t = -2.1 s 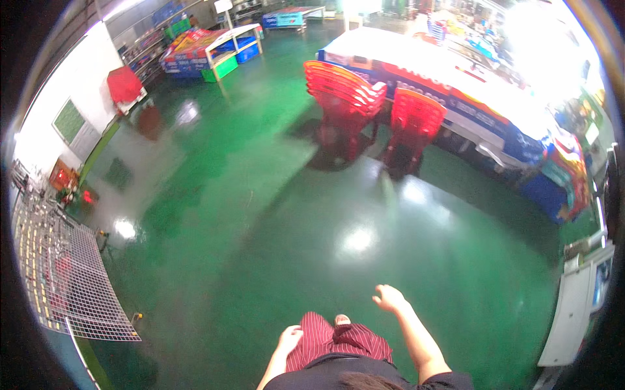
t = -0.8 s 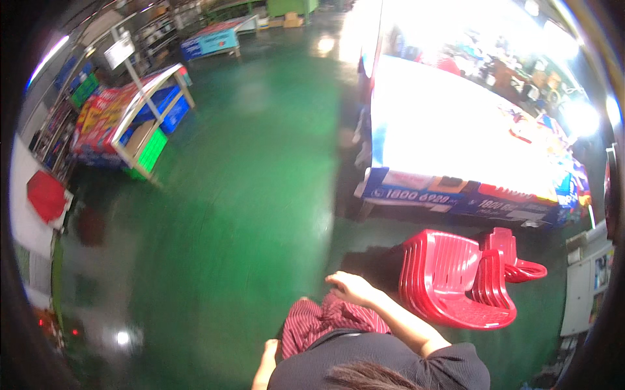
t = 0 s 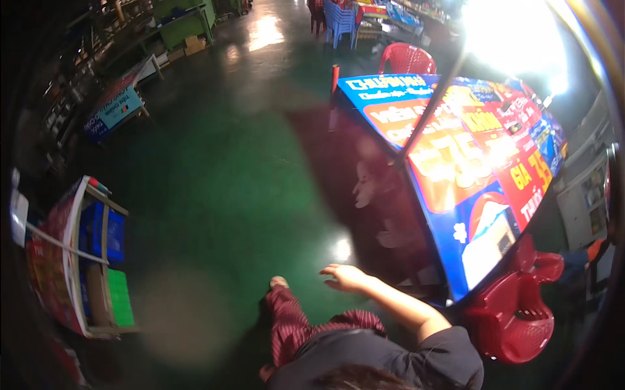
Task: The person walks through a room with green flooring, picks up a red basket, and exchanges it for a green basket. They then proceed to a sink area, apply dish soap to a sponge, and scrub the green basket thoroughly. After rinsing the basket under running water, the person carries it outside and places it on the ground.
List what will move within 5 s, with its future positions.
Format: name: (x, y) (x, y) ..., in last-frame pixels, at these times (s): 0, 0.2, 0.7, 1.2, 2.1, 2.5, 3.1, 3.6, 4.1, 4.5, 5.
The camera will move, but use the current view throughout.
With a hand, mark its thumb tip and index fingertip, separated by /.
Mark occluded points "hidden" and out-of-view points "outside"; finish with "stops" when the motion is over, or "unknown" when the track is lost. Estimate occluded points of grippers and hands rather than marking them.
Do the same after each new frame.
left hand: (274, 368)/(269, 365) (243, 308)/(239, 300) (240, 151)/(242, 152) (264, 85)/(264, 87) (319, 46)/(318, 48) (371, 30)/(370, 30) (407, 31)/(407, 33) (429, 36)/(429, 37) (441, 39)/(440, 39) (436, 39)/(436, 40) (437, 49)/(437, 50)
right hand: (328, 284)/(324, 274) (317, 238)/(316, 230) (312, 80)/(315, 73) (319, 79)/(324, 85) (346, 33)/(347, 35) (375, 29)/(376, 31) (407, 30)/(408, 32) (438, 42)/(439, 44) (449, 40)/(450, 41) (448, 40)/(447, 41) (435, 37)/(434, 38)

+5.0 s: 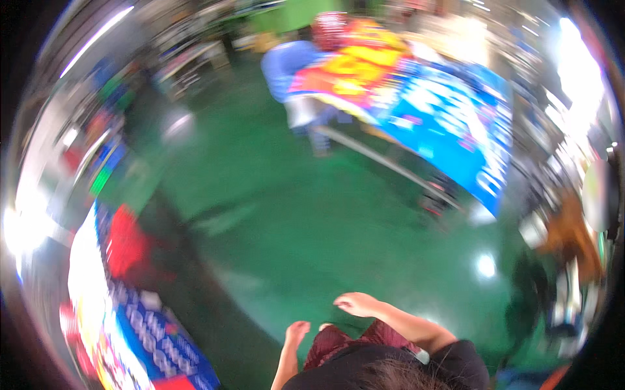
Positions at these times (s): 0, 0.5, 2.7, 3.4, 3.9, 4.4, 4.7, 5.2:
left hand: (307, 324)/(308, 324) (224, 276)/(226, 280) (131, 104)/(132, 105) (117, 104)/(117, 105) (112, 97)/(113, 97) (108, 95)/(108, 95) (111, 100)/(111, 101) (105, 107)/(104, 109)
right hand: (340, 307)/(337, 304) (249, 146)/(248, 147) (138, 85)/(138, 86) (125, 86)/(125, 86) (115, 90)/(115, 91) (110, 98)/(110, 98) (102, 103)/(103, 105) (99, 107)/(101, 108)

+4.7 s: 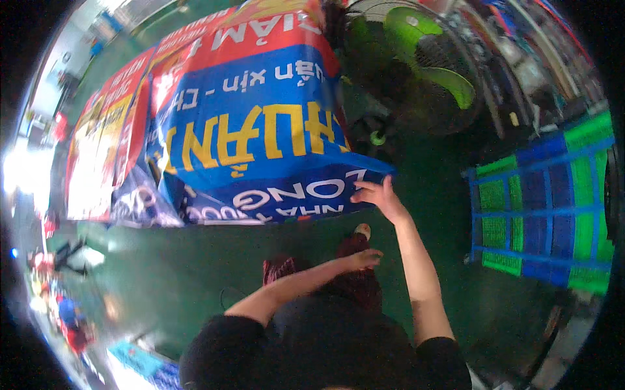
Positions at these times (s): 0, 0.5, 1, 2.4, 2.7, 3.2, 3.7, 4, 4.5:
blue and red printed banner cover: (249, 129) (256, 123) (263, 122) (143, 50) (173, 14) (156, 41) (160, 34) (159, 54) (244, 207)
red plastic basket: hidden hidden hidden (177, 125) (185, 109) (179, 132) (164, 141) (179, 185) (330, 257)
left hand: (372, 272)/(378, 260) (401, 182)/(392, 167) (317, 222)/(292, 220) (82, 175)/(61, 163) (101, 140)/(81, 129) (108, 156)/(90, 150) (114, 159)/(97, 152) (134, 186)/(112, 181) (310, 266)/(291, 245)
right hand: (391, 176)/(355, 188) (371, 128)/(352, 147) (355, 144)/(338, 139) (186, 163)/(182, 159) (198, 129)/(194, 126) (182, 147)/(174, 149) (153, 110)/(149, 108) (213, 153)/(207, 155) (369, 238)/(361, 245)

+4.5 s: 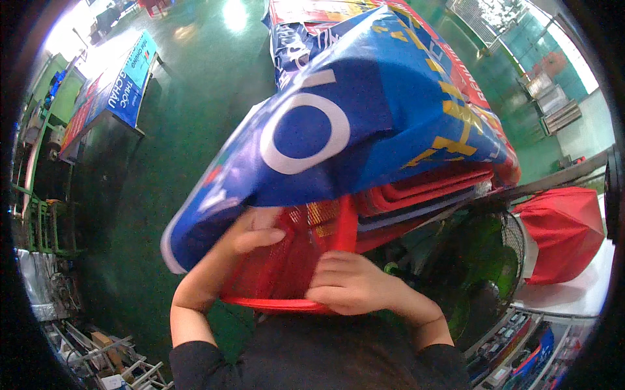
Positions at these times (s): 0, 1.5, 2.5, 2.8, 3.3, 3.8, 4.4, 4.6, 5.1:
blue and red printed banner cover: (376, 122) (239, 20) hidden hidden hidden hidden hidden hidden hidden
red plastic basket: (293, 255) (224, 112) outside outside outside outside outside outside outside
left hand: (279, 230)/(302, 202) (199, 64)/(209, 61) (206, 7)/(208, 9) outside outside outside outside stops
right hand: (324, 301)/(315, 294) (226, 115)/(232, 112) outside outside outside outside outside outside outside

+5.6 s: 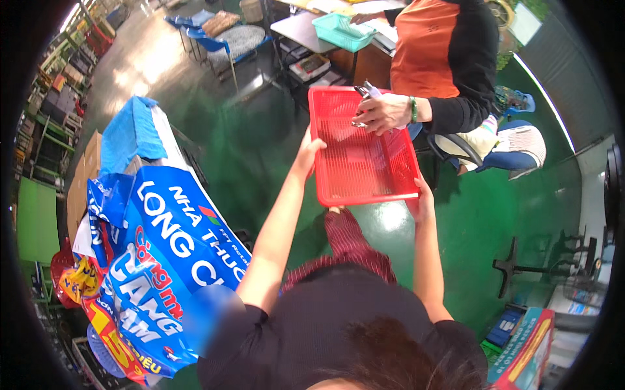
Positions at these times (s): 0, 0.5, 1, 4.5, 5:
red plastic basket: (362, 148) (343, 97) (339, 65) hidden hidden
small white label: hidden hidden hidden (138, 32) (145, 17)
left hand: (323, 146)/(323, 117) (309, 93)/(308, 75) (312, 48)/(319, 40) unknown
right hand: (416, 180)/(409, 165) (389, 133)/(386, 124) (368, 114)/(374, 110) (140, 32)/(139, 31) (146, 16)/(146, 16)

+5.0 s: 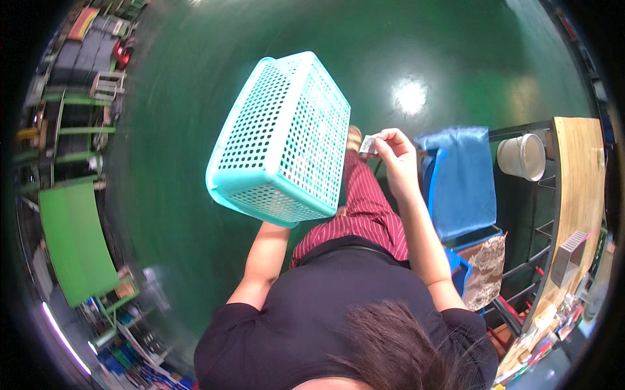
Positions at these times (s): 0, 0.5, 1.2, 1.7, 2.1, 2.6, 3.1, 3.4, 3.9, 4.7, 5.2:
small white label: (368, 144) outside hidden hidden hidden hidden hidden hidden hidden hidden hidden
right hand: (377, 140)/(377, 141) outside outside outside (559, 28)/(555, 26) unknown

